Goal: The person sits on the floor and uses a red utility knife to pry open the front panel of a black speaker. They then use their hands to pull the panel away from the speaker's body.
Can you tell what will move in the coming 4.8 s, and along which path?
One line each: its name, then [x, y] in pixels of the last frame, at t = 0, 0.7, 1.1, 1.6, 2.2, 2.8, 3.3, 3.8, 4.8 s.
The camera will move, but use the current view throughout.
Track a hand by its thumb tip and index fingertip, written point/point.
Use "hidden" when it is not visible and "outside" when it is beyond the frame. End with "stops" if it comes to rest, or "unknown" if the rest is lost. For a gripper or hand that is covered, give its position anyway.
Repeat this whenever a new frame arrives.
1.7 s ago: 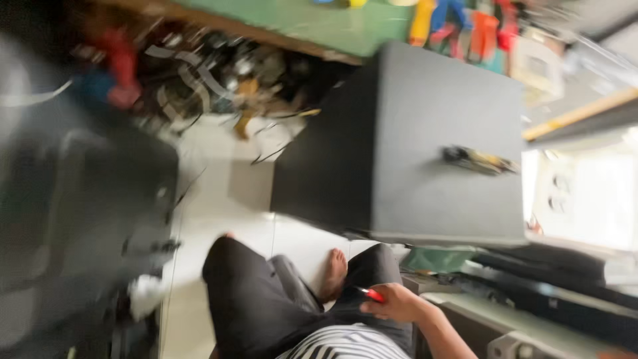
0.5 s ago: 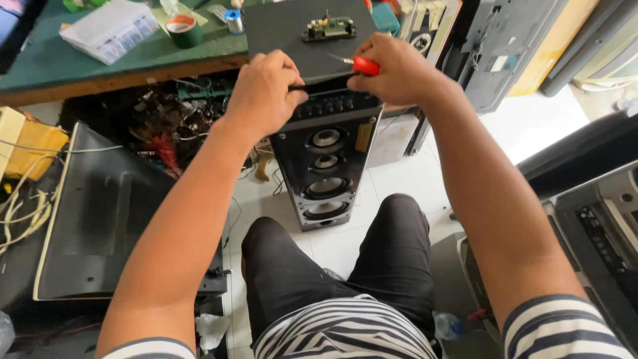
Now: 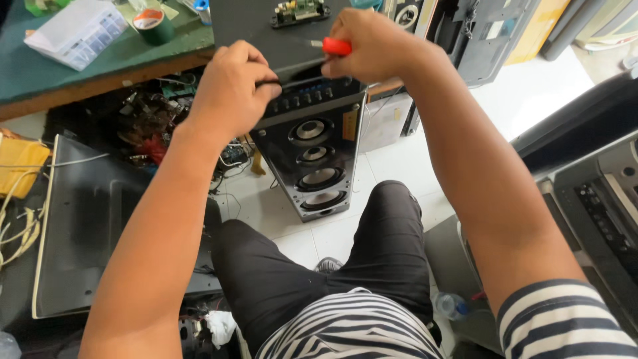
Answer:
red utility knife: [335, 46] [334, 103] [357, 62] [298, 77] [276, 82] [340, 72] [344, 65] [385, 47] [382, 78]
wide piece of green tape: [302, 75] [311, 100] [312, 102] [299, 110] [286, 113] [309, 101] stops
left hand: [276, 86]/[274, 80] [284, 110]/[288, 84] [278, 112]/[279, 87] [266, 107]/[245, 93] [248, 101]/[238, 104] [271, 87]/[252, 90] [258, 85]/[249, 92] [268, 86]/[248, 91] [330, 94]/[317, 78]
right hand: [326, 73]/[345, 68] [335, 119]/[319, 80] [342, 68]/[335, 51] [299, 87]/[290, 56] [275, 92]/[267, 66] [337, 73]/[333, 54] [347, 69]/[340, 51] [357, 54]/[378, 47] [363, 83]/[358, 76]

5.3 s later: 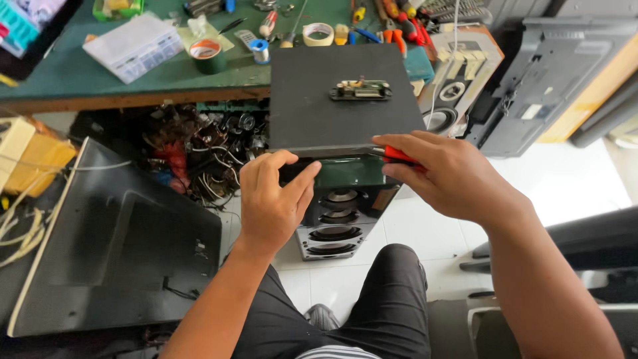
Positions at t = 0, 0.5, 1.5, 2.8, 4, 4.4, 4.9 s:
red utility knife: [395, 155] [347, 150] [342, 151] [345, 150] [359, 148] stops
wide piece of green tape: [351, 173] [357, 176] [368, 173] [365, 183] stops
left hand: [308, 172]/[317, 165] [318, 177]/[320, 171] [307, 181]/[318, 180] [323, 181]/[325, 177] [324, 185]/[324, 181] [325, 186]/[324, 182] [339, 183]/[323, 179]
right hand: [386, 166]/[378, 143] [347, 156]/[340, 148] [345, 156]/[335, 152] [365, 157]/[330, 157] [387, 159]/[344, 157] [393, 154]/[349, 156] [382, 153]/[350, 161]

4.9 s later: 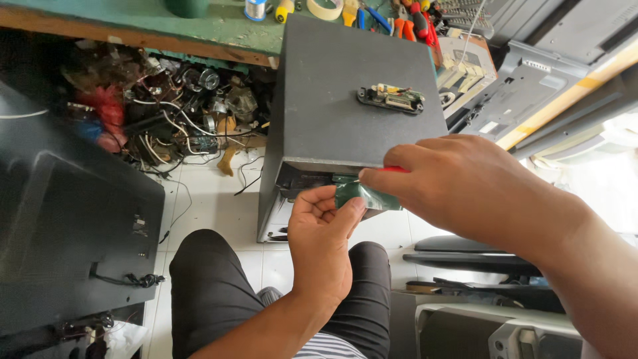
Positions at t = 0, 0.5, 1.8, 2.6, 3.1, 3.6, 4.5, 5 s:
red utility knife: [393, 170] [402, 169] [405, 178] [425, 182] [436, 185] [460, 254] [355, 341] [374, 306]
wide piece of green tape: [366, 196] [366, 195] [365, 198] [365, 203] [360, 210] [277, 278] [279, 301] outside
left hand: [357, 201]/[335, 190] [355, 203]/[334, 194] [355, 209]/[332, 201] [355, 213]/[333, 206] [352, 219]/[329, 210] [281, 292]/[265, 279] [235, 332]/[230, 338] outside
right hand: [420, 181]/[383, 183] [432, 183]/[394, 180] [456, 182]/[425, 179] [459, 180]/[421, 179] [479, 187]/[450, 186] [424, 268]/[426, 236] [324, 335]/[321, 320] unknown

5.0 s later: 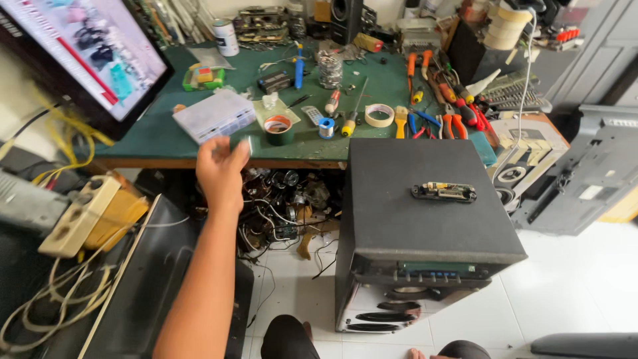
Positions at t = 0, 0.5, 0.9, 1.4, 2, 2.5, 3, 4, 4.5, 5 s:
red utility knife: outside outside outside outside outside [495, 320] [493, 307] [520, 329] [468, 311] [436, 299]
wide piece of green tape: [242, 146] [263, 125] [243, 132] [257, 127] [270, 132] stops
roll of green tape: [279, 130] [279, 130] [259, 133] [272, 135] [277, 136] stops
left hand: [244, 143]/[228, 142] [275, 130]/[253, 124] [247, 136]/[231, 129] [253, 128]/[234, 125] [271, 129]/[271, 128] [405, 308]/[408, 285] [407, 297]/[409, 280] [398, 290]/[404, 280] [392, 289]/[393, 284] [388, 291]/[396, 284]

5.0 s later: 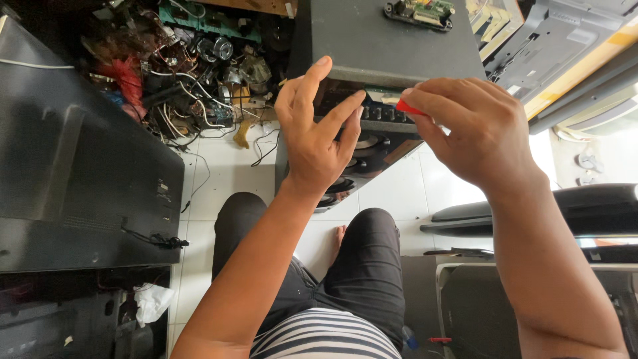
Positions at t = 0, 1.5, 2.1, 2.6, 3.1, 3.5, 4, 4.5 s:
red utility knife: [407, 106] [421, 106] [441, 107] [461, 111] [475, 115] [460, 128] [446, 137] [459, 146]
left hand: [354, 103]/[363, 95] [364, 95]/[362, 95] [365, 95]/[362, 96] [366, 95]/[365, 98] [366, 95]/[365, 99] [366, 97]/[364, 99] [366, 96]/[365, 98] [410, 119]/[399, 104]
right hand: [410, 99]/[409, 103] [421, 111]/[414, 102] [440, 111]/[433, 104] [464, 112]/[456, 108] [476, 117]/[472, 111] [451, 129]/[463, 115] [433, 139]/[452, 124] [451, 148]/[466, 130]

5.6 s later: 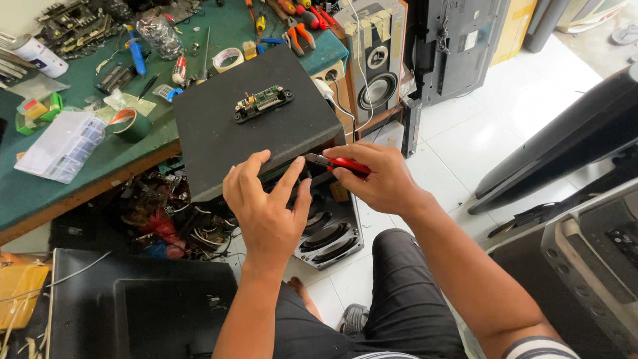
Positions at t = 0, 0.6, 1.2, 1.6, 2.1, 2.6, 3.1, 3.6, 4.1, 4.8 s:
red utility knife: [341, 165] [317, 201] [360, 180] [346, 169] [342, 167] [329, 163] [344, 158] [333, 177] [331, 178] [326, 171]
thin strip of green tape: [304, 172] [283, 193] [176, 312] hidden hidden hidden hidden hidden hidden hidden
left hand: [303, 176]/[300, 161] [279, 189]/[282, 195] [154, 296]/[143, 284] [275, 264]/[280, 257] [296, 259]/[304, 262] [271, 166]/[278, 162] [277, 164]/[281, 160] [271, 172]/[273, 172] [250, 194]/[253, 188] [235, 203]/[235, 197]
right hand: [338, 170]/[329, 153] [314, 204]/[300, 190] [354, 187]/[352, 169] [336, 172]/[334, 160] [331, 167]/[326, 157] [324, 162]/[316, 151] [336, 155]/[327, 146] [310, 176]/[306, 164] [313, 179]/[304, 164] [309, 173]/[299, 160]

